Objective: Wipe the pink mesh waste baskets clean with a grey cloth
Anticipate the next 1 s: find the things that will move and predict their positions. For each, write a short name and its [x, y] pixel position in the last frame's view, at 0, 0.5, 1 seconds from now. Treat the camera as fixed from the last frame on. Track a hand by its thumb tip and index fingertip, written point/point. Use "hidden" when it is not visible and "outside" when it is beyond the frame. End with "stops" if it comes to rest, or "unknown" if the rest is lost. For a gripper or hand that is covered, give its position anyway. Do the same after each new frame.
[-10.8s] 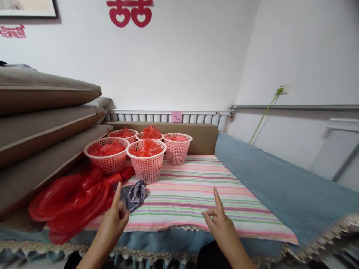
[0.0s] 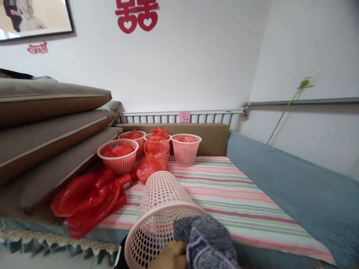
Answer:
pink mesh waste basket: hidden [157, 228] [165, 226]

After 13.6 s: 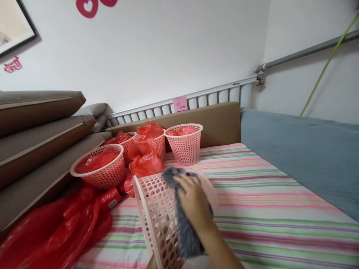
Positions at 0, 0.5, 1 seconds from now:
pink mesh waste basket: [171, 213] [175, 205] [171, 206]
grey cloth with purple trim: [187, 213] [174, 212] [200, 199]
left hand: [172, 231]/[178, 219] [183, 238]/[188, 228] [169, 225]/[164, 196]
right hand: [185, 190]/[175, 179] [174, 200]/[162, 187] [202, 178]/[198, 169]

